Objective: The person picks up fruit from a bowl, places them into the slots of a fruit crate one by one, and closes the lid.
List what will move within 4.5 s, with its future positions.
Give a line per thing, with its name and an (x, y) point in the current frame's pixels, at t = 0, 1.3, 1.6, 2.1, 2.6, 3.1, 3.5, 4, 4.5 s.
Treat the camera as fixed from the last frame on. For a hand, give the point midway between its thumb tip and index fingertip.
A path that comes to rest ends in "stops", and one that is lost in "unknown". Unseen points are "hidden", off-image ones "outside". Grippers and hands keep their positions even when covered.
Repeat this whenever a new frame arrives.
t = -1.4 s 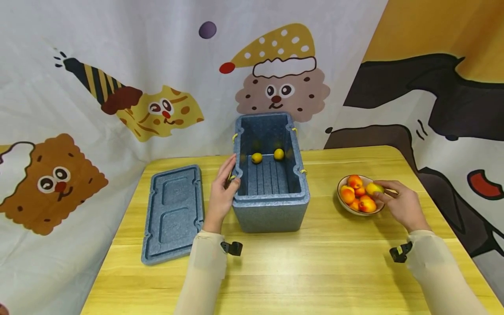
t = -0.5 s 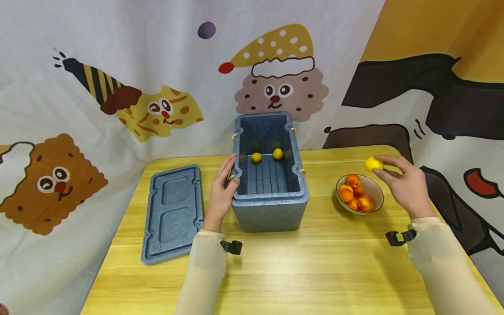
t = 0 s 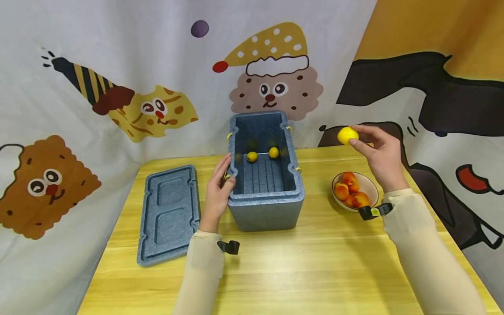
yellow lemon: (347, 136) (277, 106) (265, 111) (257, 117) (258, 123) (260, 161) stops
right hand: (354, 133) (278, 103) (266, 109) (255, 116) (257, 120) (260, 121) (263, 123) (273, 124) (297, 121)

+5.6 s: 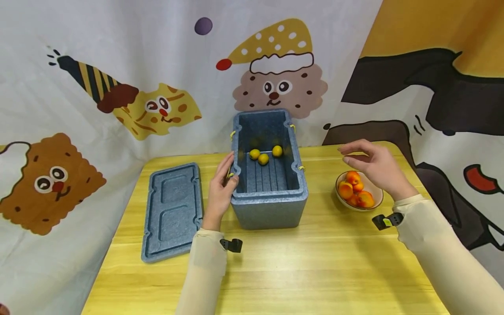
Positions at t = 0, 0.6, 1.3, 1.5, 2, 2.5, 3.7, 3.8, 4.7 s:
orange-yellow peach: (345, 190) (345, 190) (345, 190) (345, 190) (345, 191) (345, 190) (356, 168) (358, 161) (320, 111)
right hand: (345, 156) (352, 180) (351, 191) (349, 191) (348, 190) (347, 191) (359, 165) (360, 159) (324, 108)

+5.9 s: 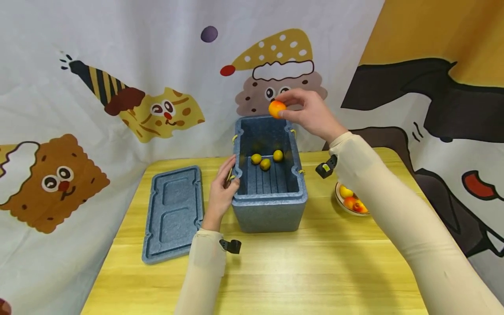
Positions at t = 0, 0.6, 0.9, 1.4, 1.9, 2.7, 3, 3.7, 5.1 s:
orange-yellow peach: (277, 109) (268, 111) (272, 112) (264, 119) (258, 123) (258, 171) (258, 171) hidden hidden
right hand: (278, 106) (267, 111) (263, 116) (260, 120) (256, 125) (257, 121) (258, 122) (286, 108) (363, 159)

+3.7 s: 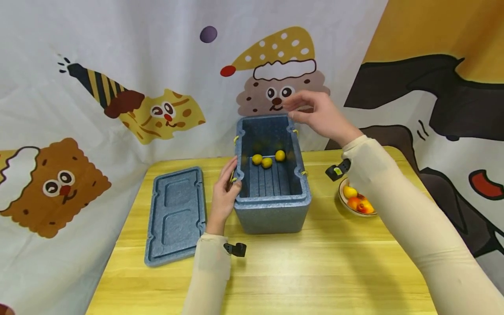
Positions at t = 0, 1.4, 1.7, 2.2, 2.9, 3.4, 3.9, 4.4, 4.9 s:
red-orange peach: hidden (357, 182) (357, 182) (357, 182) (355, 184) (355, 184) (356, 184) (359, 181) (360, 159)
right hand: (288, 109) (367, 159) (365, 172) (360, 178) (357, 180) (356, 181) (356, 181) (361, 178) (362, 157)

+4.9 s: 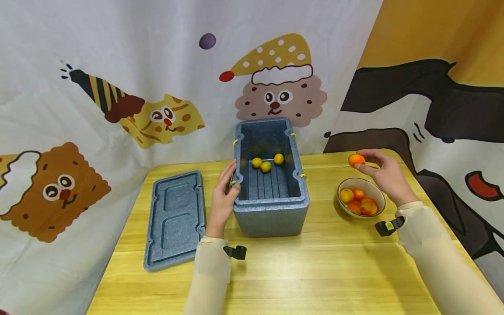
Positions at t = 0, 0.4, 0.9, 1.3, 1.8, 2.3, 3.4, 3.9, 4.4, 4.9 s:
red-orange peach: (357, 161) (340, 142) (322, 123) (302, 110) (279, 104) (263, 119) (255, 135) (267, 161) stops
right hand: (359, 159) (342, 140) (323, 120) (303, 107) (278, 101) (261, 117) (253, 134) (258, 135) (271, 126) (302, 122)

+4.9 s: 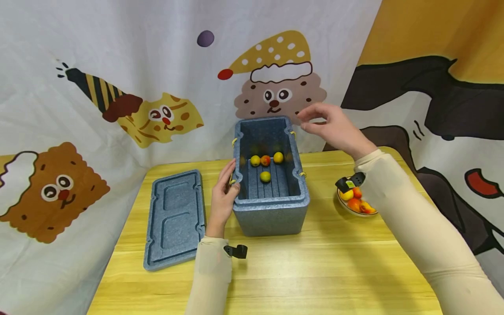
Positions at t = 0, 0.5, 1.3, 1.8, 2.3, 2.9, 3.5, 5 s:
red and yellow peach: (367, 207) (367, 207) (367, 207) (367, 207) (368, 205) (368, 205) (365, 205) (363, 182)
right hand: (301, 121) (330, 136) (355, 163) (368, 189) (365, 203) (366, 205) (364, 206) (363, 181)

